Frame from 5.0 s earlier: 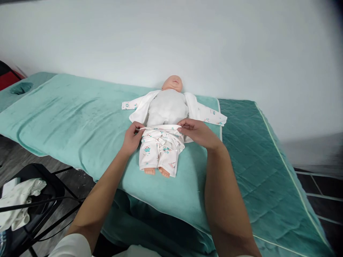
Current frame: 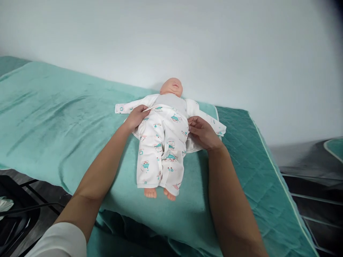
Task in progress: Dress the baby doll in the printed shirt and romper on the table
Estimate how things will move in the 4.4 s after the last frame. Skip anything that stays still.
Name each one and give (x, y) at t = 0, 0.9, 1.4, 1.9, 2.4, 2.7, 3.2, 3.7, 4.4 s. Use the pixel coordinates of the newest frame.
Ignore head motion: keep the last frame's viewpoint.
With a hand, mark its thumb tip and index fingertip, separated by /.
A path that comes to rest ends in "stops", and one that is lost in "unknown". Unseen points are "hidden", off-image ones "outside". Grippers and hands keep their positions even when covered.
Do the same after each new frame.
left hand: (152, 111)/(150, 113) (156, 116)/(153, 119) (155, 122)/(159, 117) (157, 124)/(161, 118) (158, 123)/(159, 116) (159, 125)/(160, 119) (159, 122)/(159, 117) (160, 122)/(160, 113) (160, 124)/(161, 117)
right hand: (186, 127)/(188, 122) (183, 125)/(184, 125) (182, 127)/(184, 120) (180, 130)/(181, 122) unknown

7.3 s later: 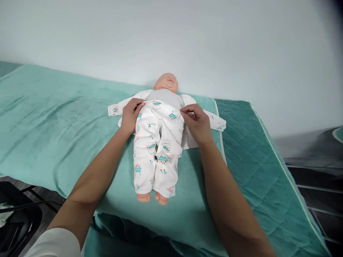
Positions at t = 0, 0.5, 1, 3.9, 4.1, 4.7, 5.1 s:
left hand: (144, 104)/(146, 104) (148, 100)/(149, 101) (160, 108)/(155, 108) (146, 143)/(144, 140) (141, 142)/(139, 143) (127, 129)/(119, 123) (115, 129)/(115, 123)
right hand: (181, 114)/(181, 113) (178, 111)/(177, 111) (169, 116)/(172, 114) (169, 150)/(166, 146) (169, 151)/(166, 144) (179, 146)/(179, 150) (181, 143)/(181, 148)

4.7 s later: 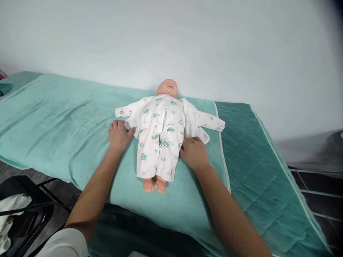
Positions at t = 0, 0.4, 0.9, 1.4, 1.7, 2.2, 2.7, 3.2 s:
left hand: (133, 128)/(126, 123) (122, 128)/(122, 123) (119, 132)/(121, 124) (132, 137)/(136, 141) (131, 131)/(136, 132) (155, 97)/(154, 99) stops
right hand: (180, 144)/(180, 148) (182, 142)/(182, 146) (183, 142)/(183, 148) (182, 142)/(182, 147) (186, 133)/(183, 131) (174, 101)/(177, 102) (173, 102)/(178, 107) (176, 100)/(177, 102)

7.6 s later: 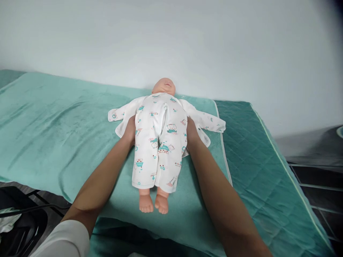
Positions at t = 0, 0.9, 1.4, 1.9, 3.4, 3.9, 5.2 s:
white printed baby romper pants: (160, 138) (160, 136) (158, 139) (158, 144) (152, 156) (154, 154) (153, 168)
baby doll: (161, 128) (161, 128) (157, 139) stops
left hand: (146, 113)/(147, 115) (140, 111)/(144, 109) (139, 138)/(136, 143) (139, 137)/(134, 146) (137, 139)/(133, 148) (137, 138)/(134, 146) (137, 147)/(142, 146)
right hand: (175, 117)/(173, 119) (186, 113)/(180, 109) (157, 180)/(157, 173) (152, 182)/(149, 180) (145, 204)/(144, 210) (172, 190)/(169, 184) (176, 158)/(173, 154)

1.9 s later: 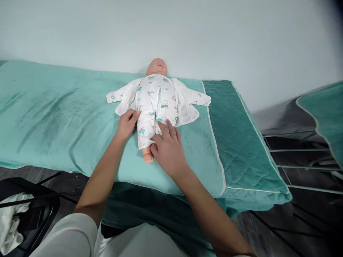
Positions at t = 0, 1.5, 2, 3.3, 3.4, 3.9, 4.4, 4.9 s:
white printed baby romper pants: (157, 107) (153, 113) (155, 113) stops
left hand: (139, 110)/(135, 121) (137, 113)/(134, 122) (137, 112)/(135, 121) (137, 124)/(142, 123) (137, 123)/(141, 124) (136, 126)/(137, 131) (125, 113)/(125, 113) (121, 111)/(119, 114)
right hand: (154, 144)/(151, 144) (150, 159)/(149, 163) (170, 151)/(167, 146) (172, 129)/(169, 126) (172, 128)/(169, 126) (174, 129)/(171, 130) (192, 115)/(194, 112) (183, 102)/(187, 105)

